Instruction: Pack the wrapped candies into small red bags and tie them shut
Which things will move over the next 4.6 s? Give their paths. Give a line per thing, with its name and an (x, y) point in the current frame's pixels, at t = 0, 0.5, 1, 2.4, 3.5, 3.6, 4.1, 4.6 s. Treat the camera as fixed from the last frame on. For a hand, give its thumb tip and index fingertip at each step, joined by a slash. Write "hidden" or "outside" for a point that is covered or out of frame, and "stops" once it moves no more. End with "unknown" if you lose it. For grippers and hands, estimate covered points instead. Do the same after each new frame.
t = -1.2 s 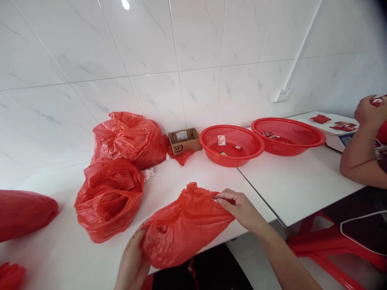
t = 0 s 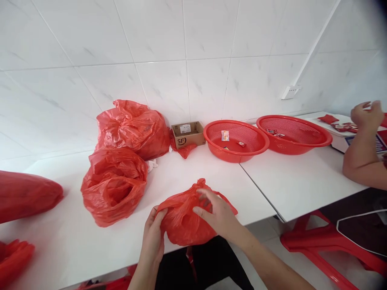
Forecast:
small red plastic bag: (189, 217) (195, 226) (200, 211) (193, 221) (196, 238) (196, 240) (182, 227) (183, 227)
round red plastic basket: (236, 141) (236, 141) (236, 141) (236, 140) (232, 166) stops
yellow wrapped candy with dark ends: (226, 148) (226, 148) (226, 148) hidden (219, 166) (213, 161) (201, 208) (201, 208)
dark red wrapped candy: hidden hidden hidden hidden (226, 189) (226, 189) (226, 189) (214, 169)
left hand: (169, 208)/(167, 210) (176, 221)/(171, 216) (191, 217)/(186, 205) (163, 226)/(164, 210) unknown
right hand: (196, 213)/(194, 198) (197, 222)/(189, 211) (213, 201)/(201, 188) (231, 164)/(228, 154) (220, 168)/(217, 167) (214, 162)/(210, 162) (214, 177)/(208, 174) (212, 179)/(210, 170)

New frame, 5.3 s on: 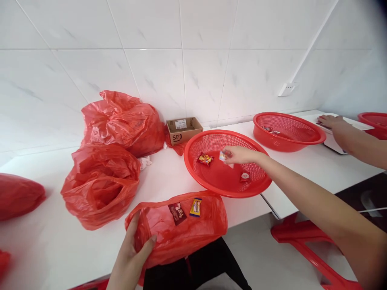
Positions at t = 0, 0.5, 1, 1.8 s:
pale pink and blue candy packet: (226, 158) (176, 227) stops
red candy with round white label: (245, 176) (238, 172) (232, 169) (168, 212)
right hand: (226, 165)/(223, 159) (212, 172)/(207, 161) (233, 178)/(232, 173) (170, 197)/(168, 195)

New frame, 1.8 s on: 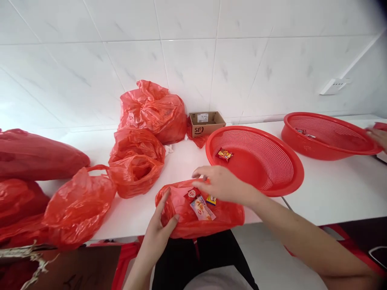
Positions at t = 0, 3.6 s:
small red plastic bag: (198, 211) (59, 231)
empty red plastic bag: (79, 205) outside
left hand: (177, 212)/(169, 190) outside
right hand: (195, 181)/(192, 179) (23, 165)/(25, 153)

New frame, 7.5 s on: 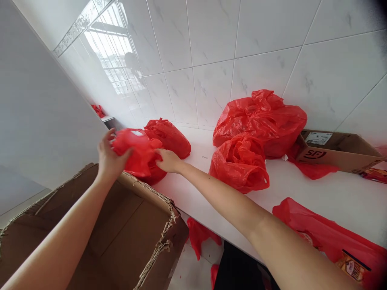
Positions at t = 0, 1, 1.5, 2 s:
wide red bag of plastic bags: (139, 160) (153, 160) (158, 161) (162, 168)
left hand: (132, 152)/(119, 134) (158, 169)/(158, 164) unknown
right hand: (158, 161)/(152, 155) (168, 179)/(165, 179) (179, 186)/(178, 191) (191, 171)/(190, 173)

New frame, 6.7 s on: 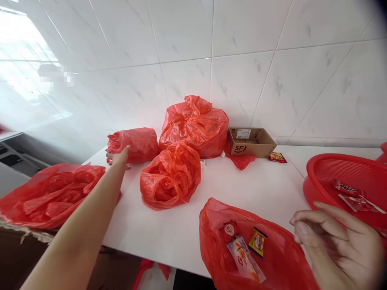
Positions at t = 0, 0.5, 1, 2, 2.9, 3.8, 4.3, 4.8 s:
small red plastic bag: (249, 248) (249, 248) (249, 248) (249, 248) (243, 250) (239, 250) (243, 250) (242, 246)
pale pink and blue candy packet: (245, 259) (245, 259) (245, 259) (245, 259) (245, 259) (247, 254) (252, 253) (252, 253)
red and yellow wrapped candy: (277, 157) (277, 157) (277, 157) (277, 157) (277, 157) (277, 157) (275, 155) (267, 179)
oblong stuffed red plastic bag: (134, 145) (134, 143) (146, 140) (139, 141) stops
left hand: (137, 152)/(132, 150) (123, 136)/(119, 136) (152, 157)/(151, 152) (210, 261)/(198, 234) (214, 238)/(199, 219) (203, 243)/(198, 239) (205, 236)/(201, 232) (210, 243)/(201, 222)

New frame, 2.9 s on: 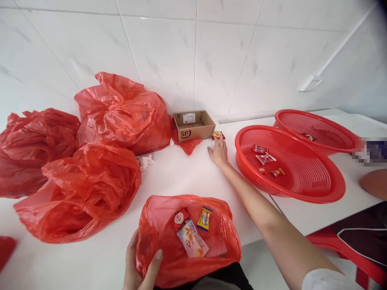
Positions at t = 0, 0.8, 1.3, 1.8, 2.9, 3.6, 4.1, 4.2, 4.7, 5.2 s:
small red plastic bag: (189, 238) (186, 239) (188, 239) (187, 235) (173, 277) (157, 284) (186, 235) (190, 245) (180, 281) (159, 251)
red and yellow wrapped candy: (218, 135) (218, 135) (216, 136) (212, 159) hidden hidden hidden hidden hidden hidden
left hand: (155, 245)/(142, 229) (143, 258)/(143, 251) (140, 251)/(143, 243) (152, 253)/(140, 233) outside/(73, 273) outside/(80, 228) (187, 216)/(153, 174) (177, 228)/(132, 170) (198, 234)/(200, 186) (159, 170)/(163, 189)
right hand: (209, 148)/(215, 138) (197, 235)/(189, 234) (211, 143)/(218, 133) (212, 161)/(214, 156) (231, 245)/(245, 233) (202, 211)/(190, 207) (226, 188)/(210, 189) (247, 189)/(228, 197) (201, 206)/(160, 215) (174, 180)/(159, 164)

